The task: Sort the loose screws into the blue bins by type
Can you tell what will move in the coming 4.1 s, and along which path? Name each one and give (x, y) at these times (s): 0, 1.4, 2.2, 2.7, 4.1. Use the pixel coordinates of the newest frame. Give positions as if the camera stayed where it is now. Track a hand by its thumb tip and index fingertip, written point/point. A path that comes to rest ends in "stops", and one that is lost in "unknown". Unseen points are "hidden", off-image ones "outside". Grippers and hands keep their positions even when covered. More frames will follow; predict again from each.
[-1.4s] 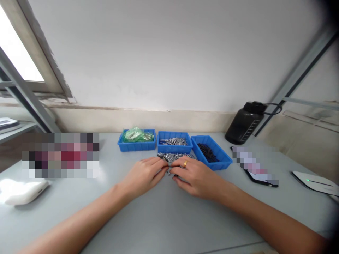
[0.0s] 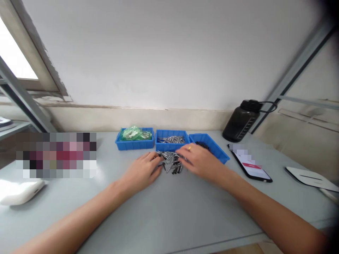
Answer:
left hand: (161, 167)/(164, 162) (158, 165)/(158, 166) (164, 170)/(169, 167) (166, 173)/(165, 175) (165, 172)/(167, 173)
right hand: (182, 159)/(179, 155) (181, 172)/(177, 176) (183, 175)/(171, 181) (181, 175)/(170, 181) (173, 174)/(175, 175)

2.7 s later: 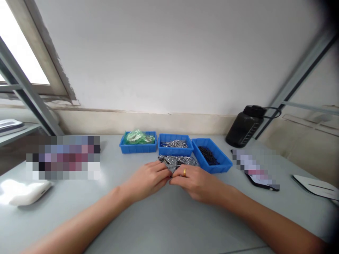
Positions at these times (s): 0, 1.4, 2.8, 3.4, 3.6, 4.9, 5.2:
left hand: (169, 177)/(168, 179) (168, 176)/(170, 177) (173, 171)/(175, 174) (172, 169)/(172, 174) (170, 166)/(171, 171) (171, 170)/(172, 172) (171, 172)/(172, 172)
right hand: (184, 180)/(173, 185) (176, 178)/(178, 179) (178, 176)/(173, 168) (182, 170)/(179, 169) (181, 172)/(179, 173) (183, 170)/(181, 171) (183, 170)/(182, 172)

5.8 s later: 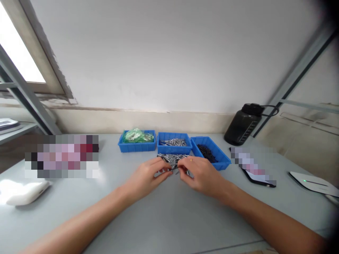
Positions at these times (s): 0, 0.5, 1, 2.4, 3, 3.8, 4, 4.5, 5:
small black screw: (175, 167) (174, 169) (174, 167) (173, 170) (173, 171) (169, 166) (168, 168) (168, 173) (167, 175)
left hand: (170, 172)/(171, 172) (169, 173)/(171, 172) (170, 174)/(171, 173) (169, 174)/(169, 174) (170, 175)/(173, 172) (168, 169)/(170, 167) (169, 170)/(170, 168) (169, 177)/(172, 175) (167, 179)/(170, 178)
right hand: (182, 169)/(180, 170) (181, 169)/(180, 171) (181, 170)/(180, 173) (180, 170)/(181, 173) (177, 176)/(180, 178) (177, 176)/(172, 172) (178, 176)/(172, 172) (179, 182)/(171, 180) (178, 184)/(172, 183)

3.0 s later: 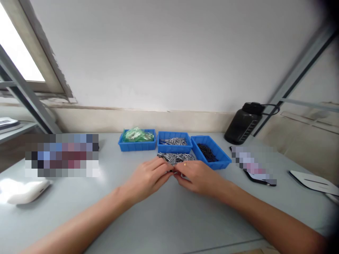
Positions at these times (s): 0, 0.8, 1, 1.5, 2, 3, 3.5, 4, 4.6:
small black screw: (173, 171) (169, 166) (168, 168) (168, 172) (167, 175) (167, 173) (170, 171) (172, 172) (173, 165)
right hand: (177, 175)/(180, 178) (177, 175)/(172, 172) (178, 175)/(172, 171) (179, 181)/(171, 179) (178, 184)/(172, 182) (178, 179)/(175, 179) (179, 176)/(177, 178) (179, 177)/(178, 179) (180, 166)/(177, 167)

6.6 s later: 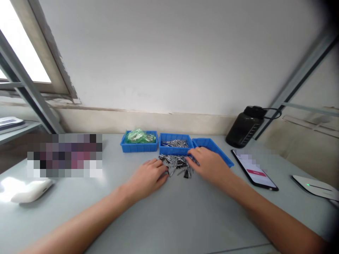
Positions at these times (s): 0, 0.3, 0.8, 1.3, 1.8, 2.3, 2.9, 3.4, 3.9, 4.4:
right hand: (188, 158)/(190, 158) (179, 182)/(179, 180) (182, 177)/(179, 179) (183, 176)/(180, 178) (183, 181)/(178, 184) (184, 180)/(177, 184) (184, 178)/(179, 182) (185, 176)/(180, 180) stops

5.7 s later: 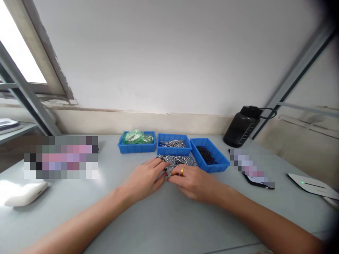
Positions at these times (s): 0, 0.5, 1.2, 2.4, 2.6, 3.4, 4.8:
left hand: (165, 174)/(170, 167) (169, 177)/(168, 178) (167, 172)/(167, 173) (167, 173)/(166, 174) (167, 173)/(166, 175) (166, 172)/(165, 173) (165, 177)/(167, 177)
right hand: (179, 180)/(173, 184) (180, 181)/(170, 184) (178, 171)/(173, 170) (177, 174)/(174, 174) (177, 174)/(175, 174) (177, 173)/(173, 171) (191, 155)/(194, 151)

